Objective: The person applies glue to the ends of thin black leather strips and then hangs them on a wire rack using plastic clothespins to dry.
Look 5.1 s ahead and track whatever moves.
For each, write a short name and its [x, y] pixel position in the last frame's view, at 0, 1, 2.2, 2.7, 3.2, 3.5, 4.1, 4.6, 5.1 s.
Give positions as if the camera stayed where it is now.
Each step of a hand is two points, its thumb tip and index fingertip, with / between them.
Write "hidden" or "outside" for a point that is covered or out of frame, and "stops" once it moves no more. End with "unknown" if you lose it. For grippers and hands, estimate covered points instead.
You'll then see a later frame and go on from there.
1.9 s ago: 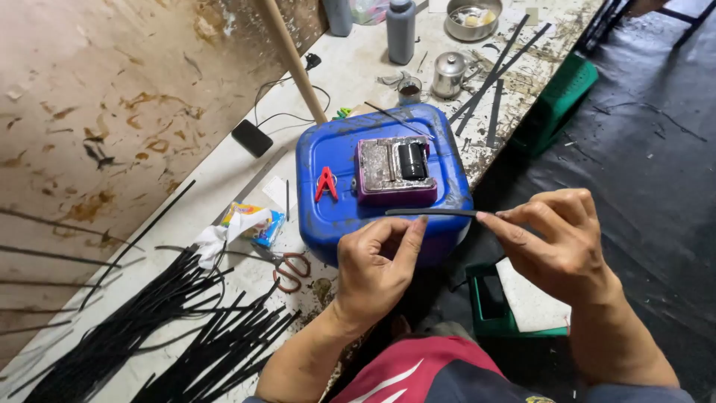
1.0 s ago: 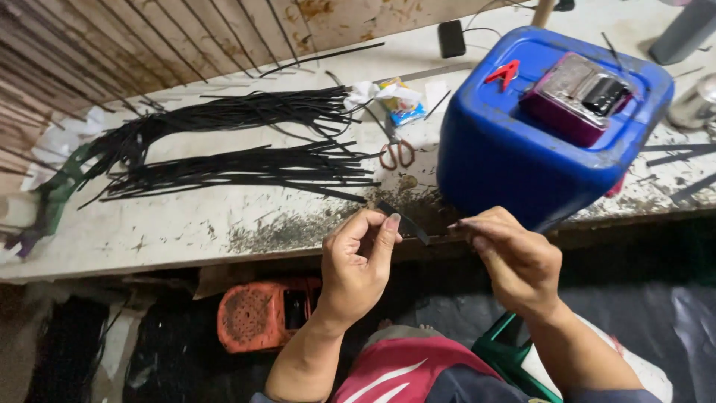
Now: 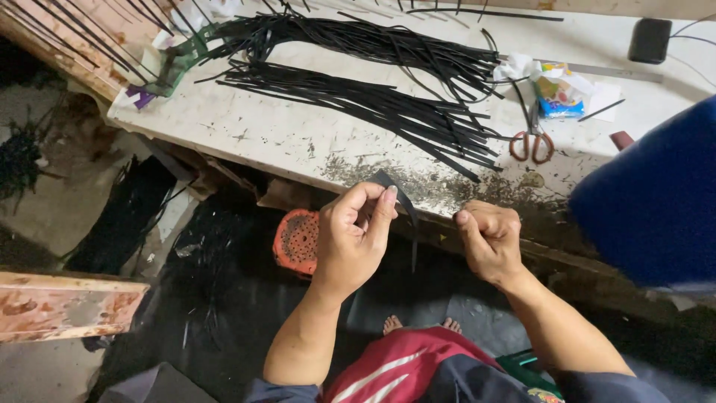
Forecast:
thin black leather strip: [414, 221] [343, 225] [299, 172] [175, 125] [88, 66] [72, 42] [45, 28] [78, 22] outside
left hand: [390, 192]/[392, 211] [275, 217]/[276, 246] [145, 256]/[156, 278] [131, 262]/[143, 284] [121, 208]/[135, 224] [102, 177]/[124, 191] [69, 159]/[80, 163] [66, 130]/[74, 136] outside
right hand: [458, 210]/[470, 249] [364, 232]/[382, 234] [343, 174]/[357, 181] [197, 103]/[218, 118] [84, 45]/[111, 54] [81, 34]/[97, 42] [25, 27]/[65, 38] [52, 20]/[75, 28] outside

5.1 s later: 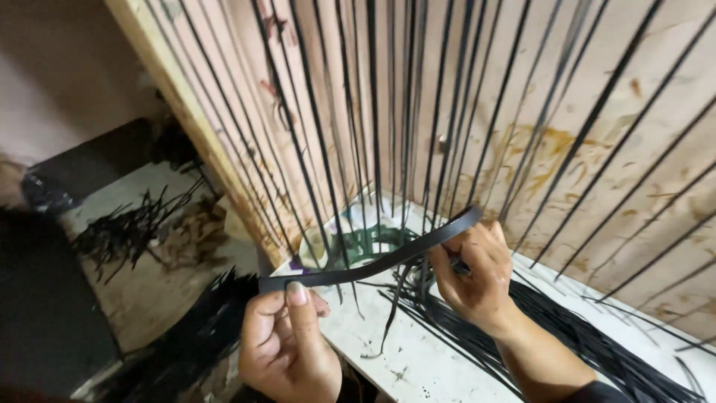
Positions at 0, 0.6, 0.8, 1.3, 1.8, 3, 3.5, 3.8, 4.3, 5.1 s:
thin black leather strip: [447, 231] [651, 134] [610, 147] [640, 74] [607, 94] [596, 65] [585, 65] [595, 66] [587, 70] [590, 58]
left hand: [295, 291]/[305, 301] outside/[505, 28] outside outside outside outside outside outside outside outside
right hand: [437, 240]/[453, 264] [525, 209]/[542, 234] [517, 216]/[531, 237] [543, 235]/[566, 246] outside outside outside outside outside outside

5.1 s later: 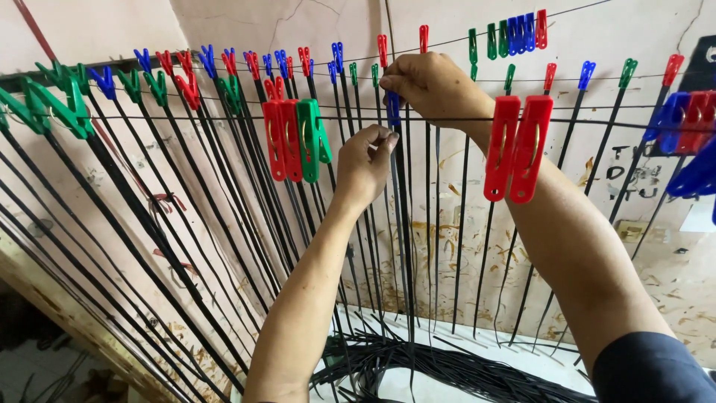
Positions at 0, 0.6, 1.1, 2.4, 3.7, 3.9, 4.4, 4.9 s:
thin black leather strip: [409, 246] [411, 248] [388, 249] [363, 258] hidden hidden hidden hidden
small blue plastic clothespin: [393, 105] [393, 103] [368, 98] [332, 95] hidden hidden hidden hidden
left hand: [393, 137]/[395, 146] [388, 140]/[397, 141] [376, 189]/[372, 175] [348, 212]/[343, 197] outside outside outside outside
right hand: [383, 81]/[398, 97] [383, 82]/[397, 96] [353, 83]/[368, 91] [325, 82]/[333, 77] [435, 372]/[438, 375] [447, 391]/[449, 392] outside outside

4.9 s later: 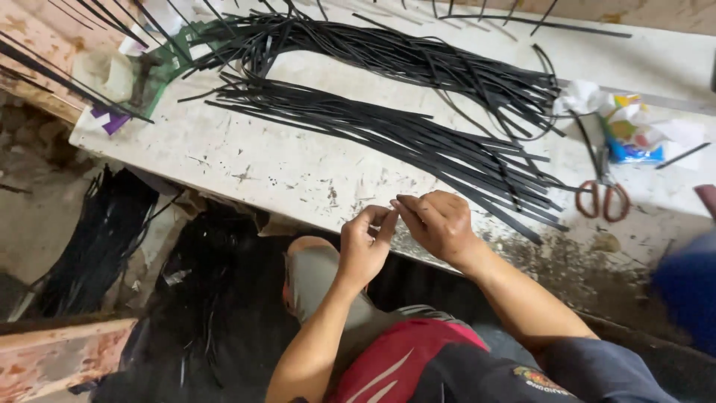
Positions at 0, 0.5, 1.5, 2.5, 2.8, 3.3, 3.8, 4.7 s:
thin black leather strip: hidden hidden hidden [407, 125] [435, 99] [515, 117] [533, 117] [638, 115]
left hand: [396, 215]/[395, 220] [453, 233]/[452, 241] [463, 184]/[467, 183] [483, 141]/[485, 140] [494, 108]/[499, 101] [504, 117]/[509, 115] [534, 119]/[546, 105] [624, 108]/[617, 119]
right hand: [399, 202]/[401, 201] [460, 235]/[464, 237] [464, 161]/[464, 161] [483, 147]/[480, 143] [492, 125]/[509, 112] [515, 122]/[544, 98] [545, 125]/[561, 117] [699, 157]/[700, 154]

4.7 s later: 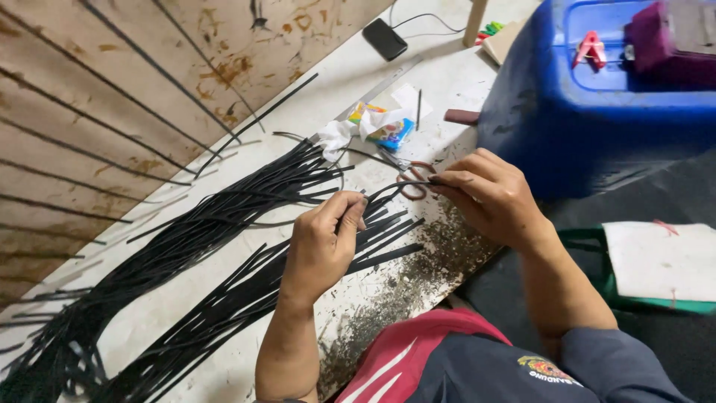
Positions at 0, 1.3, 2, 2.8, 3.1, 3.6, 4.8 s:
thin black leather strip: [375, 195] [684, 4] [671, 11] [694, 21] [691, 26] [695, 27] [707, 31]
left hand: [361, 203]/[367, 208] outside [664, 8]/[671, 7] [681, 31]/[688, 29] [684, 32]/[690, 34] [673, 40]/[680, 38] [670, 44]/[678, 41]
right hand: [438, 184]/[437, 181] outside outside/[711, 24] outside outside outside outside

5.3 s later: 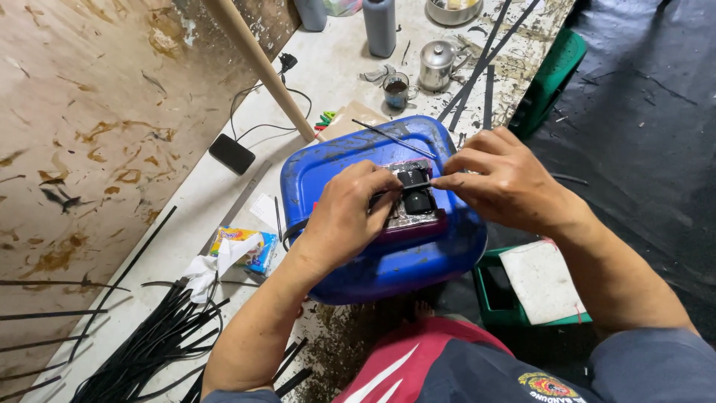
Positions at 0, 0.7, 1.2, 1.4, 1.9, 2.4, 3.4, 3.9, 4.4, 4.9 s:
right hand: [448, 181]/[442, 188] [463, 179]/[458, 185] [445, 186]/[436, 192] [461, 186]/[454, 190] [455, 182]/[448, 189] [429, 189]/[424, 193] [452, 186]/[447, 190] [462, 186]/[458, 188] [427, 187]/[425, 192] [455, 185]/[451, 188]

